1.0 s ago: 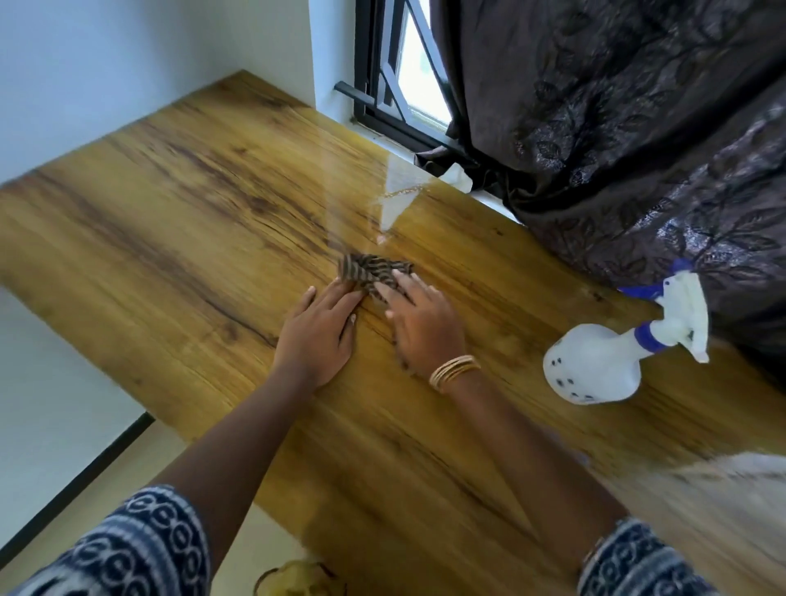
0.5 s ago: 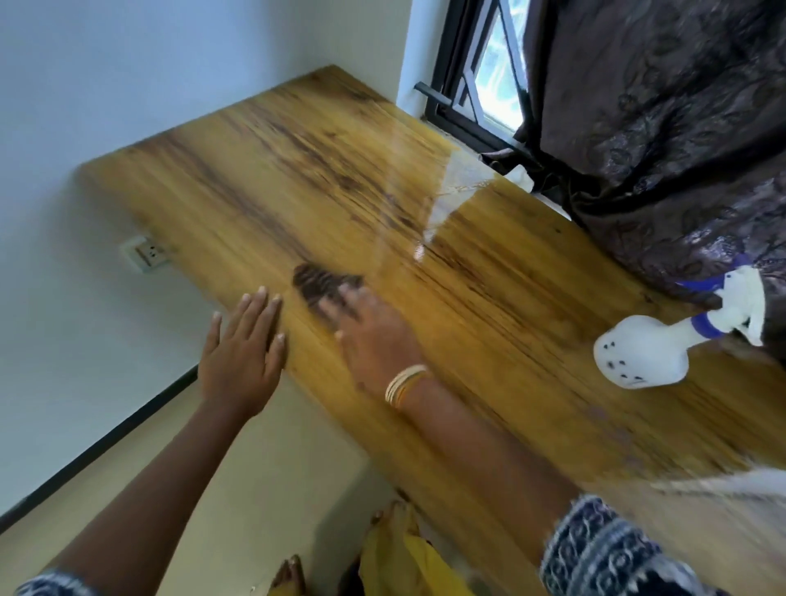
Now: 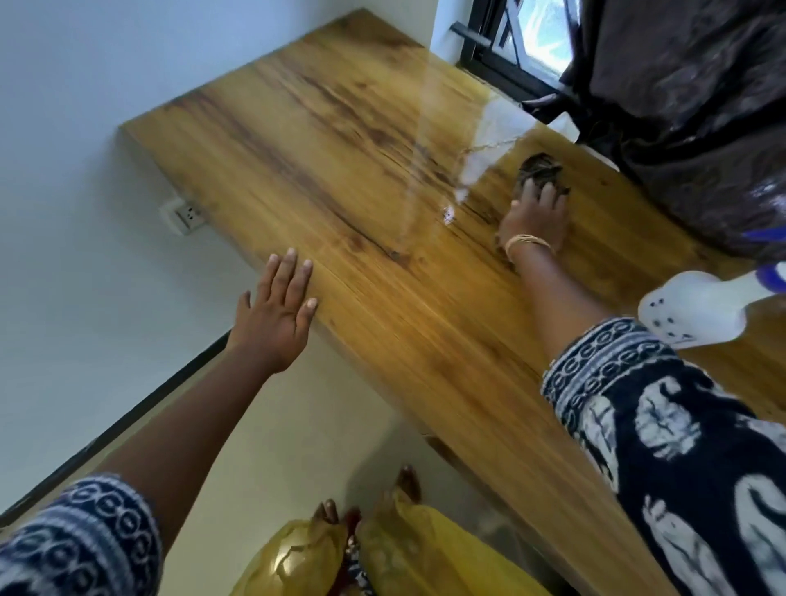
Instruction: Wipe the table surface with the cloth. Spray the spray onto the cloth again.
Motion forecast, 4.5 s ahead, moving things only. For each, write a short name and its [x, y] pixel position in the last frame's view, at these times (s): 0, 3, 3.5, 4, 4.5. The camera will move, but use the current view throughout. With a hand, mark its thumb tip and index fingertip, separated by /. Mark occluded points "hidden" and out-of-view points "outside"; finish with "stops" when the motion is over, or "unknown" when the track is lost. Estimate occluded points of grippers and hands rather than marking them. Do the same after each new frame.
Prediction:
dark striped cloth: [540, 175] outside [742, 319] [727, 315] [718, 293]
white spray bottle with blue trigger: [712, 302] [639, 343] [575, 336] [554, 332] [541, 318]
left hand: [309, 296]/[300, 258] [754, 327]/[759, 335] [682, 331]/[667, 332] [649, 314]/[641, 321] [634, 296]/[625, 302]
right hand: [520, 204]/[534, 182] outside [770, 322]/[750, 320] [759, 306]/[718, 279] [746, 288]/[710, 250]

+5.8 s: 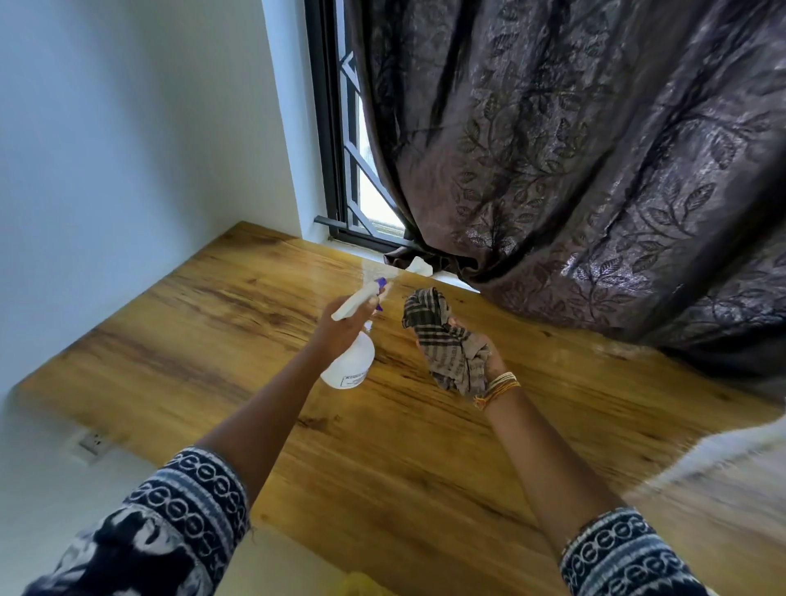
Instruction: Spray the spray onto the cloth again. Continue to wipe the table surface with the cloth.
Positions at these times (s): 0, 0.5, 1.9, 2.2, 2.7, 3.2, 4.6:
dark striped cloth: [447, 343] [464, 373] [541, 342] [508, 425] [556, 312] [519, 426] [548, 412]
left hand: [377, 302]/[376, 314] [369, 360]/[327, 347] [483, 424]/[477, 391] [481, 427]/[476, 390] [478, 421]/[475, 390] [479, 424]/[476, 392] [402, 530]/[391, 482]
right hand: [445, 318]/[432, 326] [477, 361]/[459, 363] [561, 361]/[548, 343] [533, 452]/[509, 435] [568, 322]/[558, 307] [559, 429]/[531, 413] [568, 447]/[558, 416]

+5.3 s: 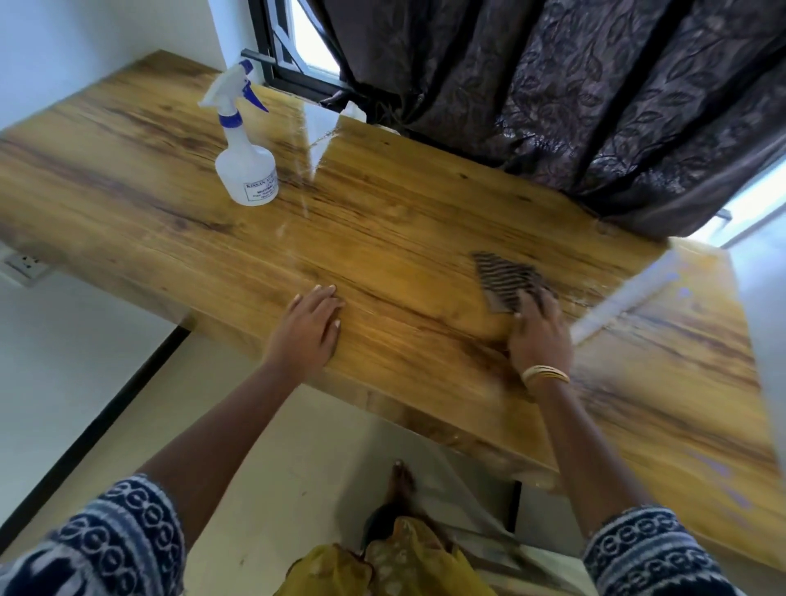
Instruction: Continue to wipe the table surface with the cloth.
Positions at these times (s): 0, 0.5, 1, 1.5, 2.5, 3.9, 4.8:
dark striped cloth: [508, 281] [425, 309] [494, 307] [527, 298] [386, 182] [453, 190] [435, 178]
white spray bottle with blue trigger: [242, 154] [242, 154] [242, 154] [242, 154] [241, 151] [347, 212] [331, 203]
left hand: [332, 320]/[337, 305] [361, 326]/[366, 312] [373, 329]/[379, 312] [369, 315]/[377, 307] [256, 166]/[242, 164] [404, 190]/[402, 186] [393, 170]/[386, 173]
right hand: [524, 324]/[529, 297] [450, 349]/[441, 318] [464, 354]/[473, 318] [538, 339]/[547, 306] [390, 150]/[371, 161] [474, 162]/[441, 162] [445, 141]/[429, 160]

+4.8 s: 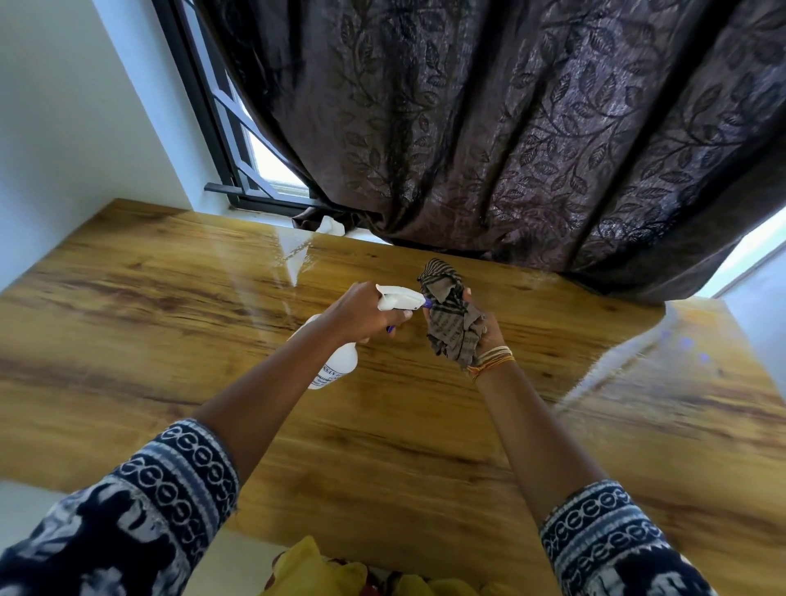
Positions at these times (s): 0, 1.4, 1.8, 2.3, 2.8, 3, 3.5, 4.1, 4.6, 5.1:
dark striped cloth: [451, 313] [487, 340] [539, 332] [567, 338] [623, 292] [649, 294] [716, 308] [561, 314] [694, 311] [735, 336]
white spray bottle with blue trigger: [340, 350] [372, 316] stops
left hand: [405, 313]/[395, 312] [387, 302]/[354, 292] [452, 379]/[449, 365] [535, 355]/[530, 322] [541, 322]/[532, 299] [539, 319]/[533, 296] [537, 318]/[534, 295] [534, 321]/[526, 304] [536, 320]/[531, 298] [537, 318]/[532, 298]
right hand: [460, 287]/[434, 286] [495, 312]/[479, 319] [557, 307]/[540, 302] [562, 338]/[573, 313] [625, 315]/[619, 300] [608, 295]/[619, 276] [710, 322]/[712, 311] [583, 337]/[568, 319] [652, 322]/[665, 307] [724, 357]/[737, 345]

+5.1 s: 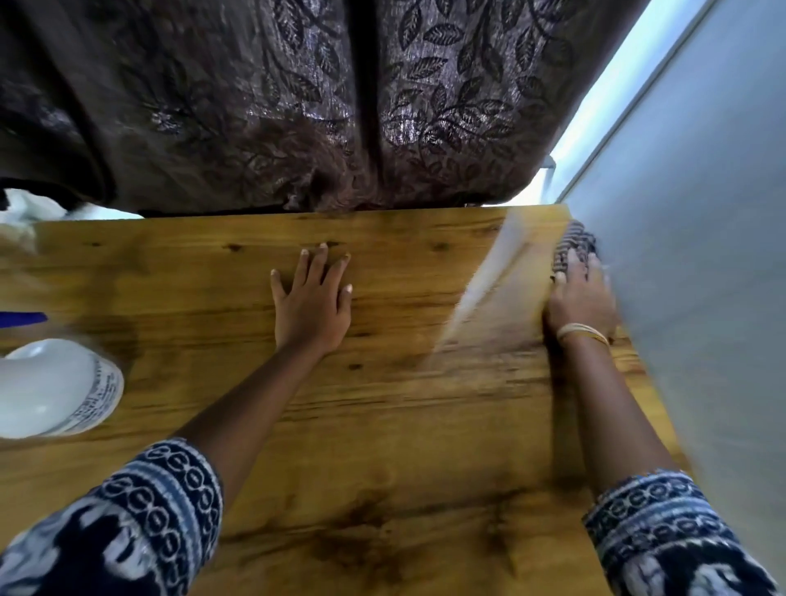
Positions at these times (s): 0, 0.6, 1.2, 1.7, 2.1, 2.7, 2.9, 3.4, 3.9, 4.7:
dark striped cloth: [574, 248] [580, 297] [487, 331] [401, 380] [546, 396] [358, 510] [471, 466] [671, 513] [566, 416] [438, 498]
left hand: [345, 285]/[340, 256] [349, 354]/[336, 319] [353, 410]/[329, 365] [347, 526]/[324, 456] [335, 559]/[318, 480] [334, 545]/[318, 474] [331, 542]/[320, 475] [343, 547]/[318, 490] [339, 546]/[317, 490] [336, 544]/[318, 488]
right hand: [563, 277]/[577, 257] [571, 330]/[578, 305] [494, 371]/[498, 336] [387, 440]/[392, 399] [516, 435]/[535, 403] [375, 564]/[374, 512] [500, 522]/[499, 475] [626, 538]/[652, 504] [592, 462]/[587, 421] [498, 525]/[485, 480]

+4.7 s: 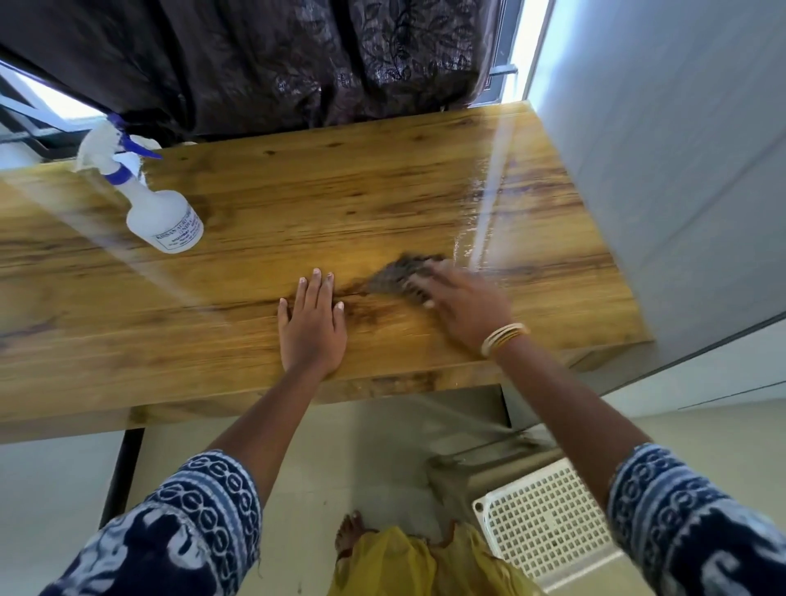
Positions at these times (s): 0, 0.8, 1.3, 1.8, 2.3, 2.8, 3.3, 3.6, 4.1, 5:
dark striped cloth: [405, 276] [523, 212] [598, 271] [440, 272] [558, 236] [354, 262] [268, 274] [132, 312] outside outside
left hand: [336, 304]/[325, 276] [334, 304]/[325, 276] [334, 303]/[324, 275] [334, 304]/[324, 276] [332, 303]/[324, 276] [281, 324]/[282, 298] [87, 400]/[88, 374] [16, 426]/outside outside outside
right hand: [449, 292]/[440, 266] [534, 246]/[534, 221] [586, 309]/[598, 285] [417, 322]/[424, 288] [548, 268]/[565, 246] [385, 286]/[384, 260] [255, 311]/[268, 285] [116, 357]/[131, 330] outside/[6, 344] outside

